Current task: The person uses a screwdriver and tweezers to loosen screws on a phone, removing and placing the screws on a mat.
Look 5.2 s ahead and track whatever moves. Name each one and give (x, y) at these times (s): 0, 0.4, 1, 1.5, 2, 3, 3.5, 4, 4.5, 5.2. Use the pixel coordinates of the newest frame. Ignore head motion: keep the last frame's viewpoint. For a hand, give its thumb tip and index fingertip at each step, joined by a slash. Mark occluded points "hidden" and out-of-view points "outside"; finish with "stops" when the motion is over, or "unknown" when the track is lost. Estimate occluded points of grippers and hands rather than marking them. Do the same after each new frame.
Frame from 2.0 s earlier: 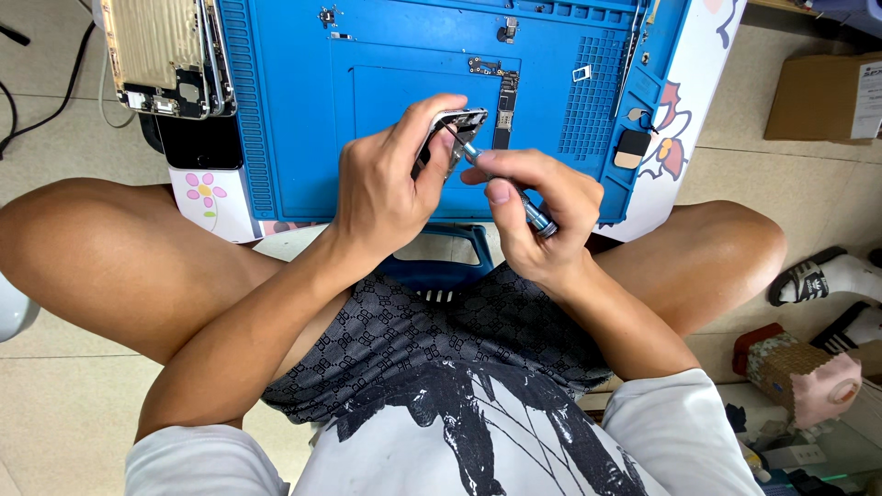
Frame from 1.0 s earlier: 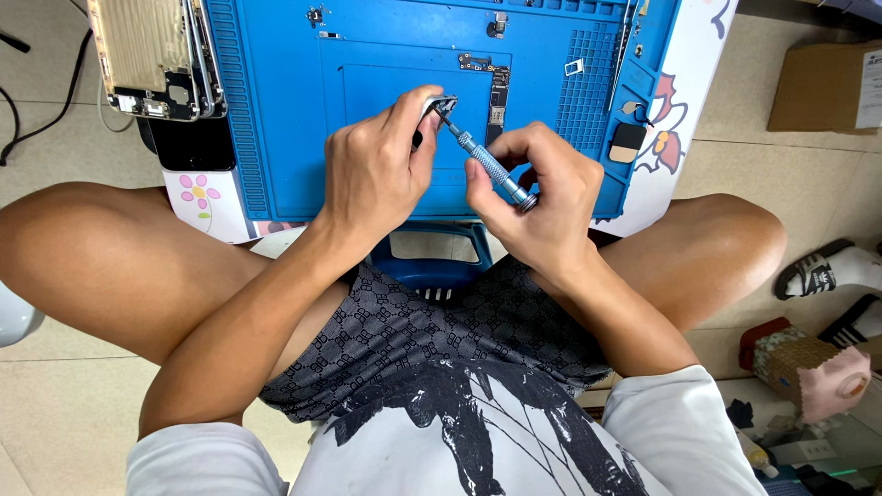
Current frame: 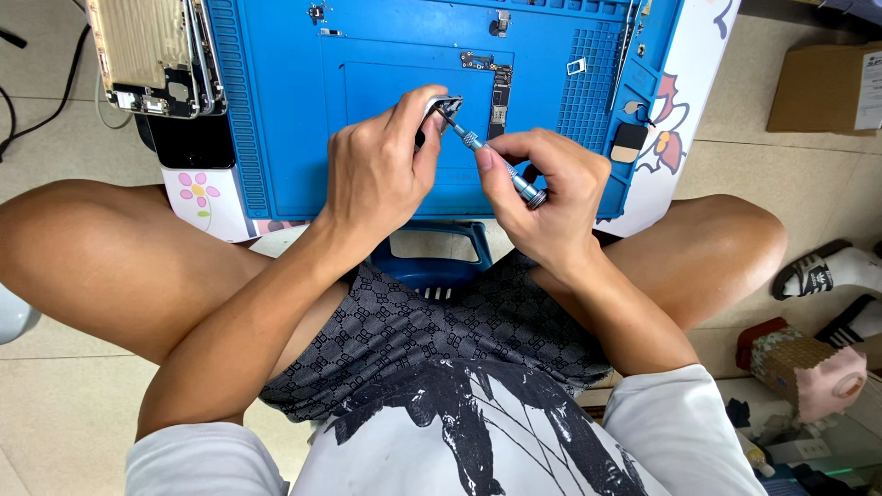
silver open phone housing: (434, 116) (436, 116) (440, 114) (447, 117) stops
right hand: (486, 148)/(486, 161) (488, 144)/(488, 158) (490, 148)/(494, 122) (489, 140)/(484, 130) (483, 134)/(489, 131) (481, 131)/(493, 137) stops

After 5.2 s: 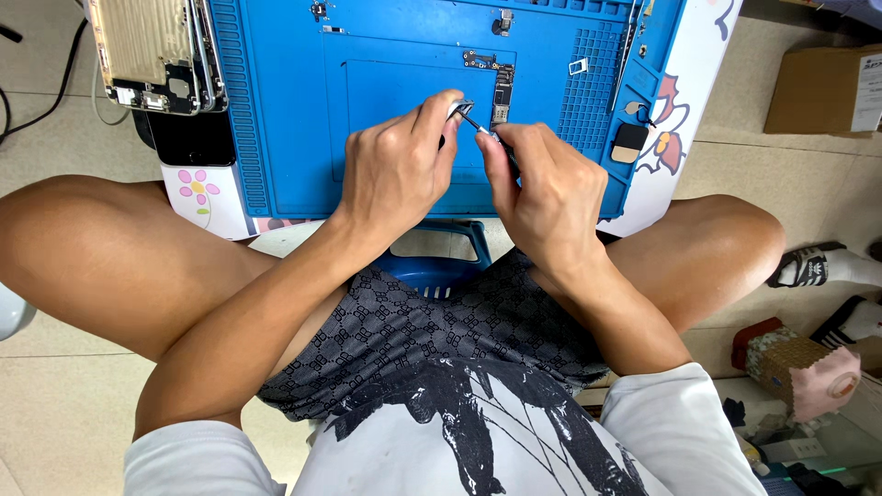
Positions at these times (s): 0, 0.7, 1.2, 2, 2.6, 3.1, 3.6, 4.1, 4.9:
silver open phone housing: (455, 113) (441, 203) (444, 220) (399, 70) (372, 60) (375, 72) (378, 70) (380, 71) (395, 87)
blue precision screwdriver: (507, 153) (543, 151) (533, 168) (488, 162) (509, 157) (509, 160) (507, 163) stops
left hand: (453, 114)/(457, 99) (477, 153)/(458, 124) (483, 168)/(478, 144) (455, 115)/(465, 40) (405, 85)/(443, 65) (409, 109)/(445, 76) (410, 110)/(443, 82) (411, 112)/(445, 85) (415, 130)/(444, 96)
right hand: (486, 137)/(497, 138) (495, 153)/(510, 179) (503, 180)/(532, 208) (463, 158)/(465, 194) (487, 150)/(492, 141) (485, 151)/(490, 145) (483, 156)/(489, 150) (483, 156)/(487, 152) (474, 159)/(482, 155)

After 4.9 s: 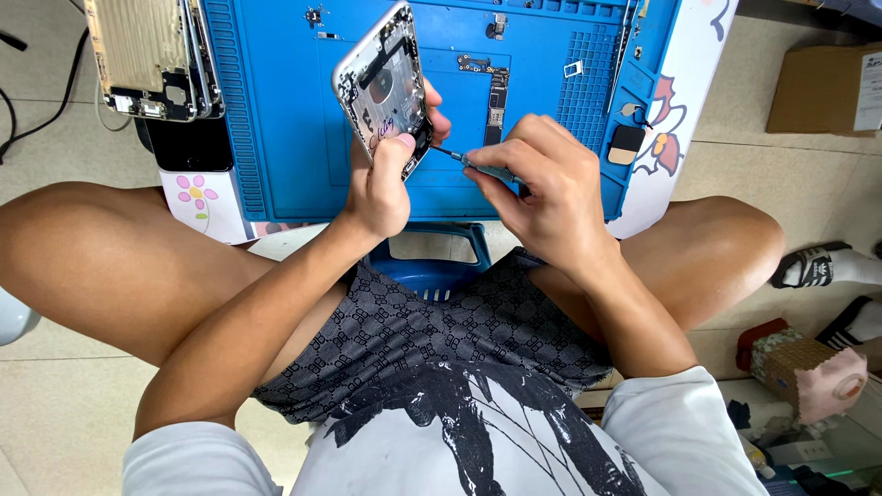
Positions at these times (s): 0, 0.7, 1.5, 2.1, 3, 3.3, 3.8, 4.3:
silver open phone housing: (386, 94) (368, 97) (370, 99) (369, 97) (369, 96) (364, 93) (413, 88) (437, 116)
blue precision screwdriver: (493, 171) (484, 161) (488, 160) (486, 159) (491, 162) (491, 161) (565, 145) (559, 184)
left hand: (406, 135)/(436, 101) (398, 135)/(419, 96) (401, 137)/(425, 98) (401, 137)/(422, 97) (400, 134)/(427, 100) (397, 132)/(422, 97) (421, 109)/(450, 102) (435, 145)/(421, 106)
right hand: (465, 164)/(473, 160) (476, 153)/(484, 157) (474, 151)/(485, 155) (469, 155)/(475, 146) (470, 150)/(475, 147) (471, 149)/(475, 148) (548, 144)/(544, 133) (545, 187)/(532, 178)

